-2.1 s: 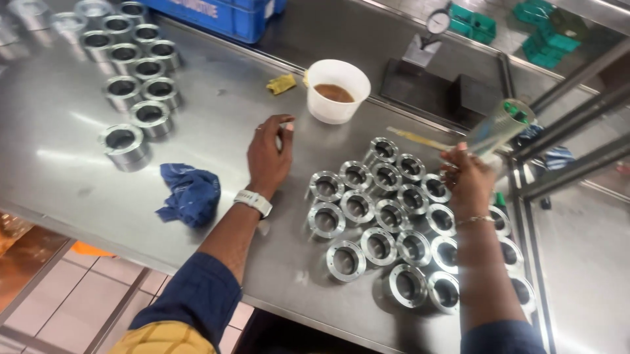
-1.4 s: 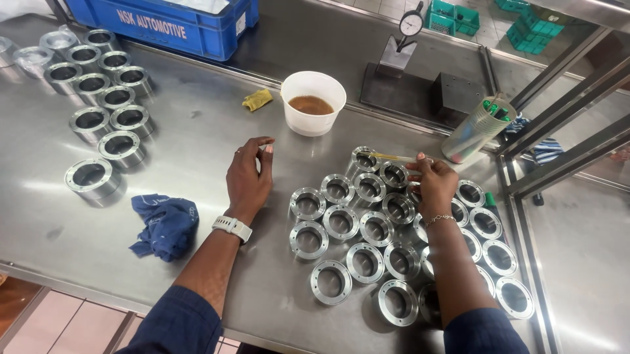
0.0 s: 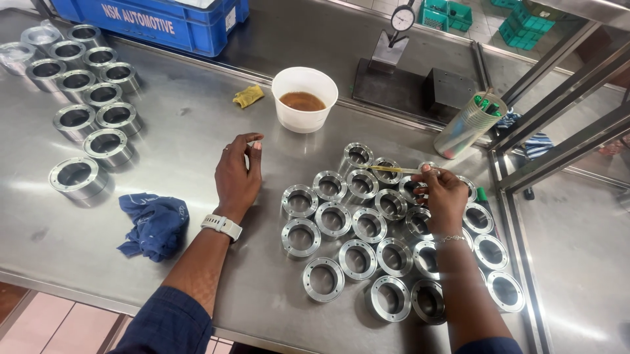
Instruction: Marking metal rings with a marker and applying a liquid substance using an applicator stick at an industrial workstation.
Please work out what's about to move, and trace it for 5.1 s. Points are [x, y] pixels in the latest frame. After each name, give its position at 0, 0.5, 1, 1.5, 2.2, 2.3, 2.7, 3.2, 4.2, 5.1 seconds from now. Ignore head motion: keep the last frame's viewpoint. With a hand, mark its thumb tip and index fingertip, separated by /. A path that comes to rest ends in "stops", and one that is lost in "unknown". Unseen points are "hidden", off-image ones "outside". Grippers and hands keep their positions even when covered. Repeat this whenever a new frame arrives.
plastic dropper applicator: [396, 169] [404, 173] [402, 178] [413, 196] [393, 190] [393, 189] [388, 190] [383, 187] [357, 181] [378, 195]
right hand: [425, 166]/[422, 171] [435, 171]/[430, 177] [434, 176]/[430, 181] [446, 194]/[443, 198] [422, 185]/[419, 190] [420, 185]/[417, 190] [419, 185]/[416, 190] [414, 184]/[410, 187] [385, 174]/[383, 179] [407, 191]/[404, 194]

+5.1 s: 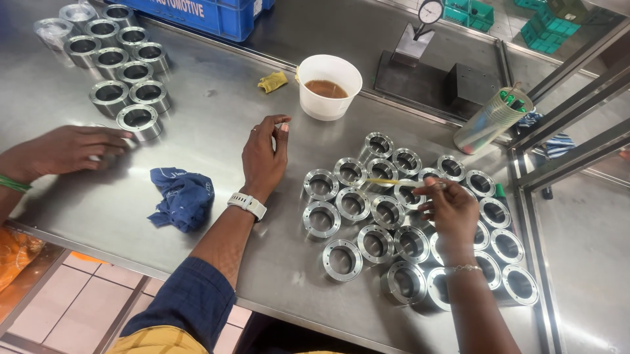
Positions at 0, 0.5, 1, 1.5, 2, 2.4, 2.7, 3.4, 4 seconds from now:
plastic dropper applicator: [400, 182] [399, 174] [372, 180] [358, 174] [353, 192] [373, 188] [377, 190] [384, 198] [378, 191]
right hand: [430, 179]/[426, 182] [432, 172]/[429, 176] [406, 176]/[401, 180] [383, 169]/[381, 173] [385, 185]/[382, 189] [402, 186]/[399, 187] [407, 186]/[405, 188] [414, 195]/[411, 195] [408, 188]/[405, 189]

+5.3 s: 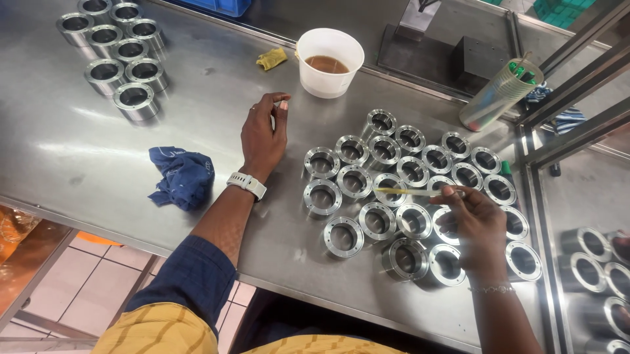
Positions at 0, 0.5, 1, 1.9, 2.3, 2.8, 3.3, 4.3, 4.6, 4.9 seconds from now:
plastic dropper applicator: [411, 192] [401, 195] [400, 198] [382, 191] [365, 182] [358, 201] [361, 201] [508, 201] [496, 203] [470, 183]
steel ring: [322, 197] [322, 197] [322, 197] [322, 197] [322, 197] [322, 197] [322, 197] [324, 195] [271, 184] [271, 184]
steel ring: [354, 182] [354, 182] [354, 182] [354, 182] [354, 182] [354, 182] [354, 182] [345, 171] [285, 155] [269, 151]
steel ring: [384, 149] [384, 149] [384, 149] [384, 149] [384, 149] [384, 149] [384, 149] [365, 152] [307, 135] [296, 131]
left hand: [286, 103]/[287, 99] [286, 102]/[287, 98] [288, 102]/[287, 98] [285, 102]/[286, 98] [286, 102]/[286, 98] [287, 101]/[287, 97] [289, 105]/[288, 98] [345, 194]/[361, 160] [298, 172]/[309, 144] [386, 159]/[392, 127]
right hand: [447, 189]/[443, 191] [433, 194]/[432, 193] [435, 196]/[433, 195] [416, 189]/[411, 189] [395, 178]/[392, 178] [391, 195]/[388, 194] [397, 195]/[392, 196] [559, 218]/[541, 215] [544, 217]/[525, 214] [515, 197]/[501, 197]

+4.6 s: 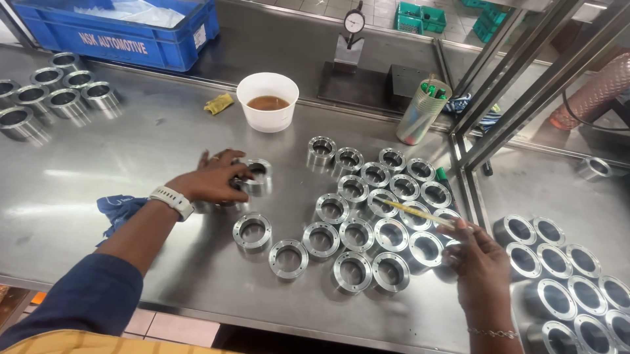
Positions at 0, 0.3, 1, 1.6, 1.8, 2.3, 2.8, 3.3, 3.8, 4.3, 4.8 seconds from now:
plastic dropper applicator: [423, 214] [400, 199] [380, 161] [381, 159] [378, 160] [390, 176] [386, 176] [392, 163] [399, 174] [407, 201] [393, 194]
steel ring: [322, 147] [331, 149] [276, 186] [255, 192] stops
steel ring: [232, 193] [213, 191] stops
steel ring: [256, 171] [242, 169] stops
left hand: [245, 208]/[257, 180] [330, 185]/[333, 155] [276, 226]/[273, 192] [254, 264]/[251, 232] [249, 272]/[252, 246] [245, 283]/[247, 270] [243, 281]/[246, 269] [246, 281]/[245, 262] stops
right hand: [462, 222]/[450, 222] [437, 207]/[429, 208] [404, 157]/[402, 160] [405, 154]/[404, 157] [401, 154]/[401, 159] [416, 174]/[415, 177] [413, 173]/[413, 177] [415, 160]/[415, 163] [427, 172]/[424, 177] [432, 200]/[432, 202] [423, 193]/[422, 196]

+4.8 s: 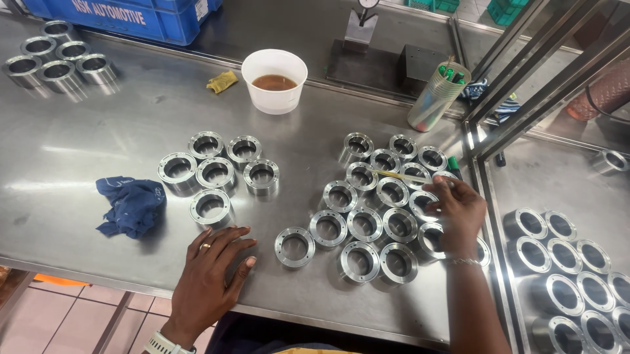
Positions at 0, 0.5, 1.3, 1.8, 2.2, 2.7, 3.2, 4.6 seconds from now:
plastic dropper applicator: [406, 177] [392, 173] [401, 194] [390, 194] [376, 194] [375, 196] [388, 210] [391, 231]
right hand: [438, 177]/[435, 179] [419, 170]/[418, 175] [431, 194]/[431, 195] [420, 193]/[417, 195] [408, 193]/[405, 193] [405, 194]/[403, 195] [416, 209]/[420, 207] [420, 231]/[419, 230]

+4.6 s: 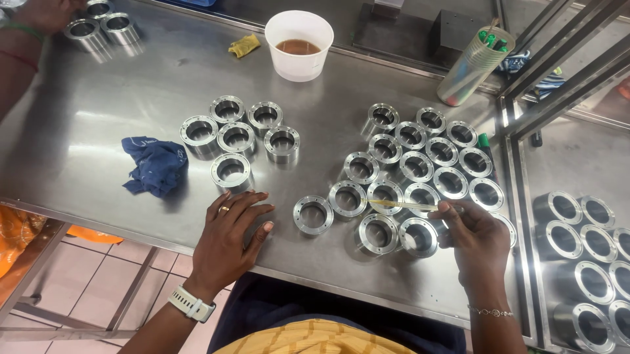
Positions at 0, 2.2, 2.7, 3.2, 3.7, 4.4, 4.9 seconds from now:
plastic dropper applicator: [411, 206] [344, 214] [381, 218] [371, 220] [458, 206] [470, 214] [470, 216]
steel ring: [348, 199] [348, 199] [348, 199] [348, 199] [349, 200] [291, 198] [282, 207]
steel ring: [361, 167] [361, 167] [361, 167] [361, 167] [360, 169] [299, 168] [294, 168]
left hand: [271, 226]/[270, 208] [269, 228]/[267, 210] [271, 226]/[270, 208] [271, 225]/[269, 209] [352, 230]/[366, 184] [276, 207]/[287, 181] [376, 156]/[375, 120]
right hand: [443, 206]/[441, 206] [374, 208]/[374, 205] [413, 215]/[413, 211] [405, 217]/[407, 214] [500, 215]/[495, 213] [516, 227]/[509, 222] [522, 232]/[510, 228]

